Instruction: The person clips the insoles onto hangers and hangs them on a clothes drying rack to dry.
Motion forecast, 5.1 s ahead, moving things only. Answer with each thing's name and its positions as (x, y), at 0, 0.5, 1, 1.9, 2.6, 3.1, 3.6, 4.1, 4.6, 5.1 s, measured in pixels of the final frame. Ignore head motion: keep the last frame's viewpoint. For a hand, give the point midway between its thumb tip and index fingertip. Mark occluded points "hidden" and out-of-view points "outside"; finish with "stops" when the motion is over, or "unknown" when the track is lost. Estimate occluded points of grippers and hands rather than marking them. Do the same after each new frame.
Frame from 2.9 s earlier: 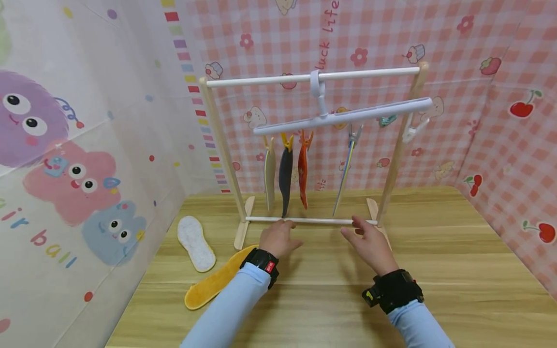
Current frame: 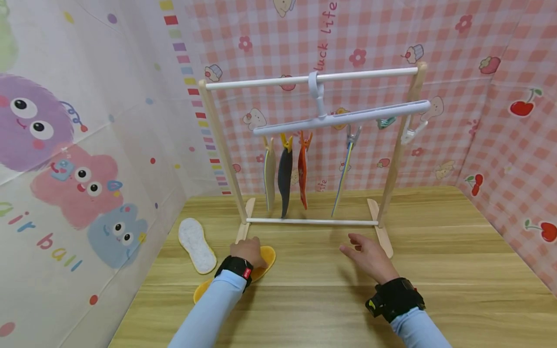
orange insole: (235, 275) (239, 272) (263, 254) (282, 234) (291, 223) (295, 220) (304, 219) (317, 220) (328, 220) (333, 218)
left hand: (262, 255) (258, 249) (263, 236) (279, 218) (287, 210) (293, 207) (302, 207) (315, 205) (326, 205) (332, 200)
right hand: (340, 238) (341, 238) (341, 236) (344, 226) (344, 215) (347, 207) (348, 199) (351, 187) (365, 163) (377, 137)

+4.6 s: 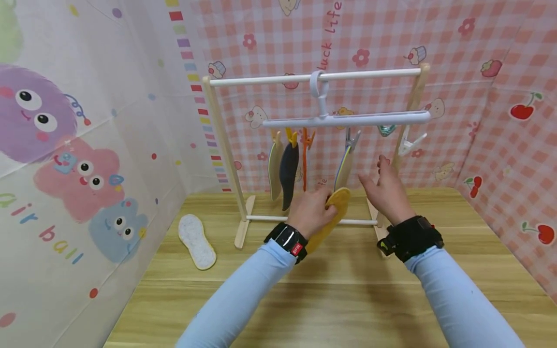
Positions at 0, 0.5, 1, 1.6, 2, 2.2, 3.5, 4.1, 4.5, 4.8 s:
orange insole: (329, 218) (336, 216) (341, 213) (343, 209) (343, 206) (345, 205) (350, 194) (358, 191) stops
left hand: (327, 203) (333, 199) (336, 197) (339, 191) (337, 189) (338, 187) (346, 180) (354, 170) (356, 172) (352, 181)
right hand: (366, 163) (379, 137) (372, 129) (360, 140) (369, 132) (367, 133) (359, 135) (364, 133) (365, 135) (365, 139)

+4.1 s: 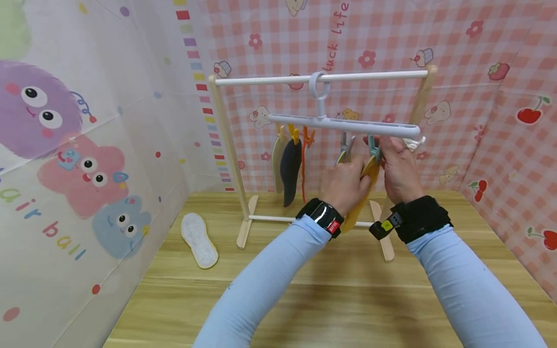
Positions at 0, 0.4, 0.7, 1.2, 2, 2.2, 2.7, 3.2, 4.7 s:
left hand: (359, 172) (360, 174) (357, 183) (351, 198) (343, 213) (340, 220) (326, 235) (309, 242) (242, 241)
right hand: (370, 134) (371, 137) (370, 140) (373, 157) (372, 192) (368, 200) (359, 221) (353, 235) (352, 253)

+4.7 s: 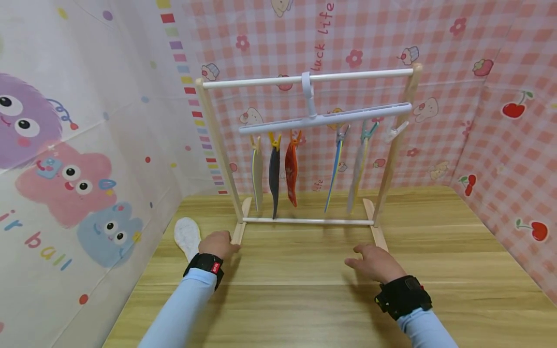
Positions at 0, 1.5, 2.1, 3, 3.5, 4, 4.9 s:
white insole: (190, 242) (195, 247) (196, 246) (198, 238) (201, 237) (205, 233) (228, 230)
left hand: (235, 244) (191, 242) (192, 243) (194, 237) (195, 236) (201, 231) (229, 226)

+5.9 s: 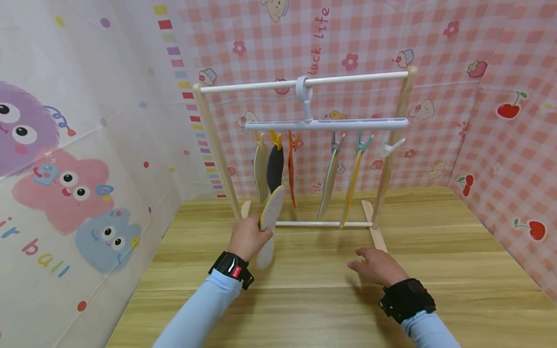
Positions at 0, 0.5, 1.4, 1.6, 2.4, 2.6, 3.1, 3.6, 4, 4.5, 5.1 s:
white insole: (269, 224) (290, 223) (328, 223) (333, 221) (352, 205) (354, 204) (358, 203) (362, 199) (362, 198) stops
left hand: (266, 226) (286, 225) (320, 226) (324, 225) (342, 214) (344, 211) (348, 209) (354, 207) (354, 206) stops
right hand: (348, 254) (349, 251) (356, 236) (359, 230) (379, 194) (383, 182) (383, 160) (382, 152) (381, 150) stops

